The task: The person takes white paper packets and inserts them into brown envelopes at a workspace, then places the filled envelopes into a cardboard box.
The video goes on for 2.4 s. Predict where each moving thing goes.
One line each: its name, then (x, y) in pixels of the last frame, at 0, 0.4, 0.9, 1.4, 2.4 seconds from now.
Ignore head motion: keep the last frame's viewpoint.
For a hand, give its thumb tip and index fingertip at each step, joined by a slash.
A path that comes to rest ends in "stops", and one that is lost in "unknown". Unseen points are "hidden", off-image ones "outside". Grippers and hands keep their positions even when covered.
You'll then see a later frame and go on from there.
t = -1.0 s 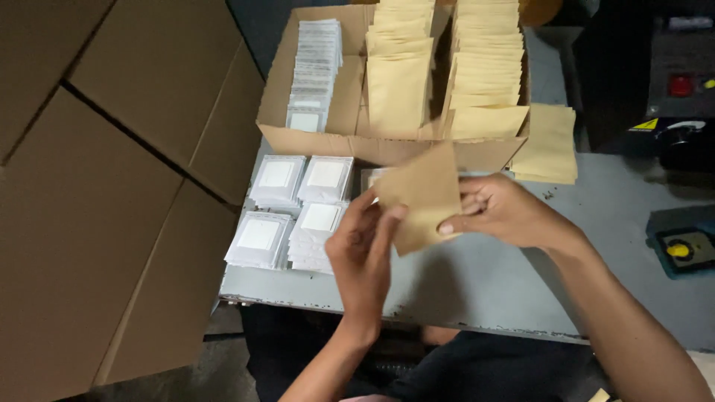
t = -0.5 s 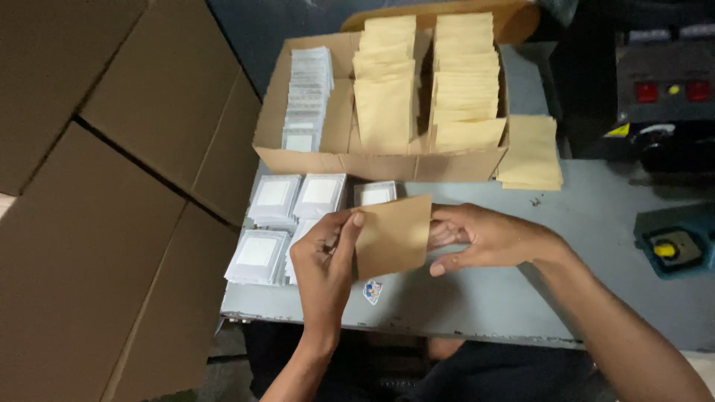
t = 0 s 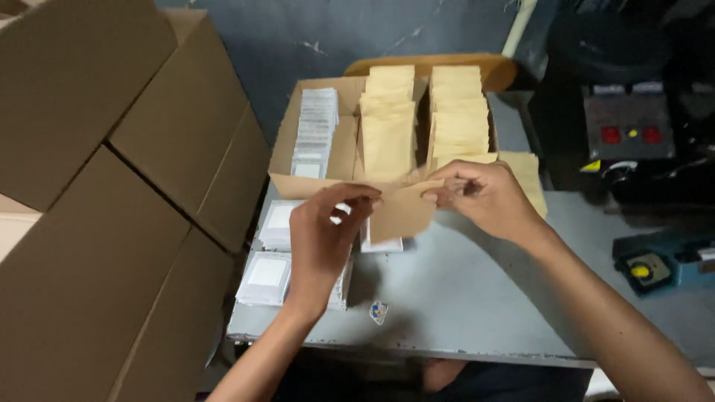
brown paper envelope: (401, 212) (378, 143) (376, 152) (381, 148) (384, 141)
left hand: (375, 202)/(378, 194) (357, 128)/(359, 123) (351, 135)/(360, 128) (368, 155)/(358, 152) (385, 163)/(381, 174)
right hand: (440, 195)/(424, 181) (409, 124)/(407, 111) (405, 133)/(402, 127) (407, 125)/(403, 123) (412, 121)/(409, 115)

